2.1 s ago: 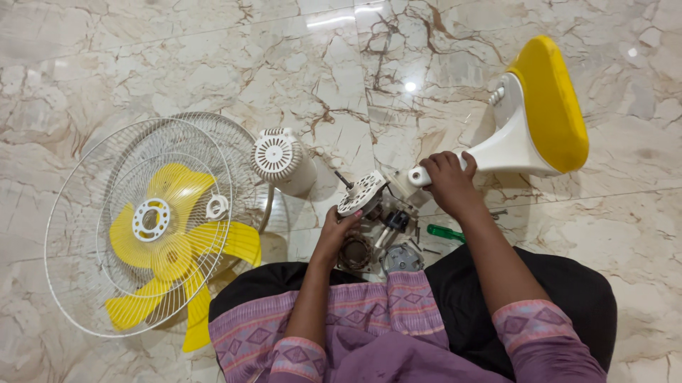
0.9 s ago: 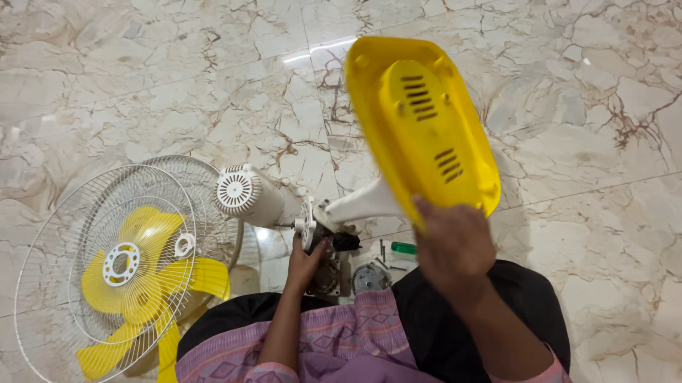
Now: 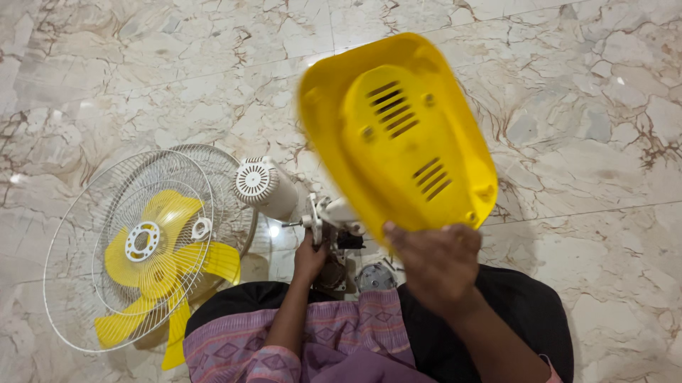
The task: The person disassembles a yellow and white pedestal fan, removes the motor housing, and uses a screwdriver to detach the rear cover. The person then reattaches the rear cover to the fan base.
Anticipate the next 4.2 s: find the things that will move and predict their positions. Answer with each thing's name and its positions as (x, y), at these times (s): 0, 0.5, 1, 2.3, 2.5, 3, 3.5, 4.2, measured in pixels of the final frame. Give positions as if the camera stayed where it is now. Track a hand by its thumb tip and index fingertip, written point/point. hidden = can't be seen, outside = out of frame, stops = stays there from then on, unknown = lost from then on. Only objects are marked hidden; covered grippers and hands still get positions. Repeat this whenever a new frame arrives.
white fan stand with yellow base: (396, 144) (449, 144) (466, 155) (466, 151) (465, 147) (462, 148) (464, 144) (457, 153)
dark square motor stator: (332, 274) (332, 274) (331, 278) (307, 240) (305, 235) (299, 231) (286, 232) (286, 232)
silver metal motor end cover: (376, 279) (376, 279) (376, 279) (353, 242) (353, 237) (346, 235) (338, 233) (338, 233)
left hand: (328, 242)/(316, 228) (330, 242)/(299, 222) (340, 264)/(313, 242) (365, 258)/(348, 227) (363, 254)/(346, 222) (361, 250)/(346, 224) (395, 280)/(401, 250) (367, 254)/(369, 242)
right hand: (403, 244)/(394, 236) (463, 178)/(475, 164) (493, 159)/(499, 150) (474, 173)/(508, 155) (471, 171)/(504, 151) (471, 177)/(511, 155) (473, 178)/(509, 154) (472, 171)/(484, 161)

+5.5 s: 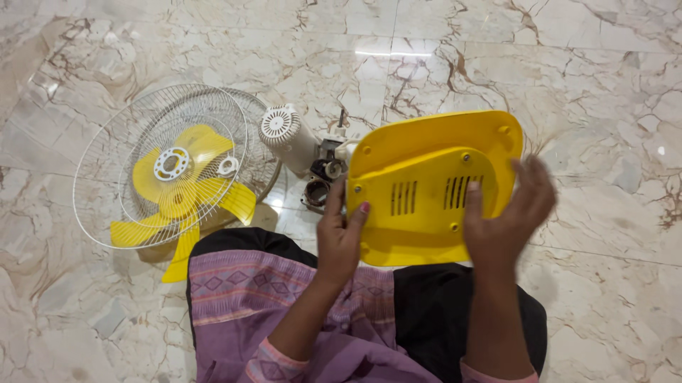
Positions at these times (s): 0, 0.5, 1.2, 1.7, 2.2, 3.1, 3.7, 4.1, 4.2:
white fan stand with yellow base: (432, 188) (403, 182) (410, 160) (385, 185) (388, 196) (384, 207) (371, 203) (378, 207) (379, 207)
green-handled screwdriver: (442, 251) (442, 251) (442, 251) (442, 251) (465, 259) (601, 304) (506, 259) (484, 250) (480, 247)
left hand: (365, 206)/(349, 174) (322, 174)/(318, 153) (333, 151)/(338, 140) (330, 177)/(328, 167) (332, 188)/(332, 177) (295, 187)/(314, 174) (280, 189)/(300, 181) (287, 193)/(306, 181) (288, 194)/(306, 182)
right hand: (476, 186)/(515, 163) (471, 196)/(487, 164) (462, 179)/(478, 155) (427, 241)/(431, 214) (432, 266)/(432, 251) outside (558, 293)/(625, 305) (531, 278)/(590, 285) (528, 275)/(583, 282)

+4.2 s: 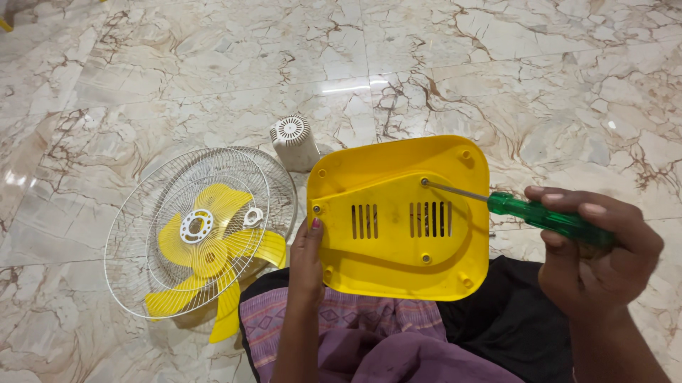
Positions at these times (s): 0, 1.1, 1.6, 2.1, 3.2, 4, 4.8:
white fan stand with yellow base: (399, 217) (433, 215) (419, 206) (412, 202) (415, 214) (418, 208) (421, 208)
green-handled screwdriver: (514, 206) (498, 194) (490, 210) (467, 231) (455, 253) (479, 244) (481, 242)
left hand: (317, 223)/(328, 210) (356, 220)/(360, 204) (384, 204)/(378, 188) (394, 204)/(389, 186) (406, 211)/(423, 182) (410, 214)/(413, 177) (409, 213)/(412, 179)
right hand: (549, 224)/(589, 213) (618, 250)/(582, 258) (498, 219)/(506, 217) (470, 234)/(479, 230) (467, 248)/(467, 237) (484, 249)/(485, 238) (487, 246)/(487, 236)

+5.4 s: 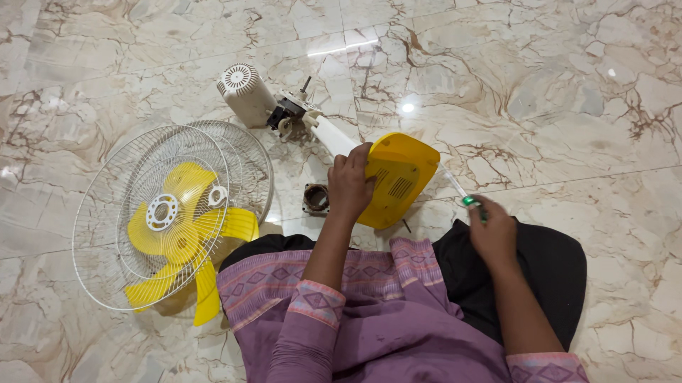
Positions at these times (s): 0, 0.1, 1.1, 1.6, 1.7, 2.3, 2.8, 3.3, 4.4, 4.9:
green-handled screwdriver: (469, 201) (480, 198) (452, 204) (452, 204) (452, 205) (447, 204) (451, 202) (444, 194) (438, 209) (441, 212)
right hand: (472, 206)/(475, 196) (482, 202)/(486, 193) (453, 212)/(455, 198) (454, 212)/(455, 197) (454, 212)/(456, 196) (445, 208)/(452, 200) (444, 205)/(453, 199) (453, 201)/(450, 200) (428, 208)/(440, 199) (441, 199)/(432, 202)

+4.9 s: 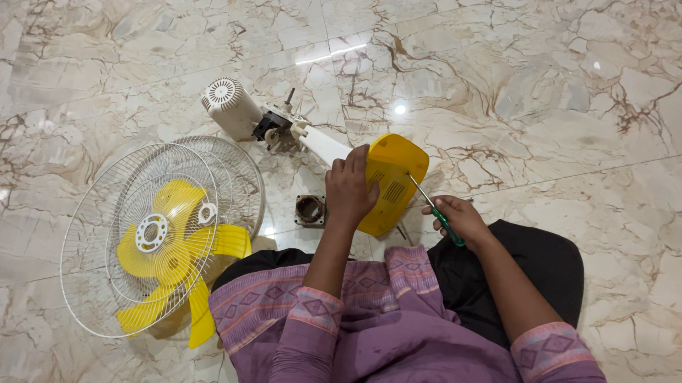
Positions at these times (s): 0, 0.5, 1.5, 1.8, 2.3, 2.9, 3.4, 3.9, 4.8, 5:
green-handled screwdriver: (438, 214) (435, 193) (446, 205) (446, 201) (442, 209) (443, 206) stops
right hand: (437, 201)/(429, 204) (446, 201)/(439, 196) (439, 211)/(447, 199) (444, 206)/(446, 193) (441, 217)/(444, 202) (447, 210)/(447, 194) (445, 210)/(446, 199) (451, 210)/(451, 190) (438, 206)/(444, 201) (439, 205)/(444, 201)

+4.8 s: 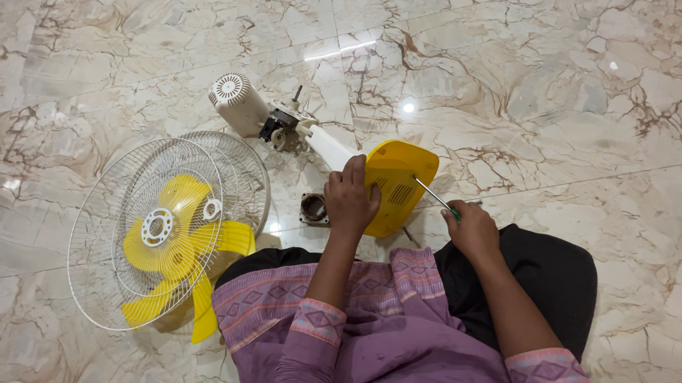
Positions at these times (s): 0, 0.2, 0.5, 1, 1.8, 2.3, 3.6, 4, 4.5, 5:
green-handled screwdriver: (453, 212) (454, 212) (456, 211) (454, 212) (447, 196) (444, 197) (440, 197) (446, 199) stops
left hand: (375, 187)/(362, 156) (374, 187)/(361, 155) (374, 188)/(361, 156) (374, 188)/(362, 156) (377, 189)/(362, 157) (377, 189)/(361, 157) (377, 189)/(363, 157) (377, 188)/(363, 156) (398, 191)/(383, 165) (441, 189)/(445, 195)
right hand: (444, 211)/(450, 206) (445, 210)/(451, 206) (445, 209)/(451, 205) (444, 212)/(450, 205) (456, 205)/(452, 197) (449, 208)/(447, 196) (441, 210)/(438, 194) (451, 204)/(442, 194) (447, 203)/(442, 191) (447, 202)/(448, 193)

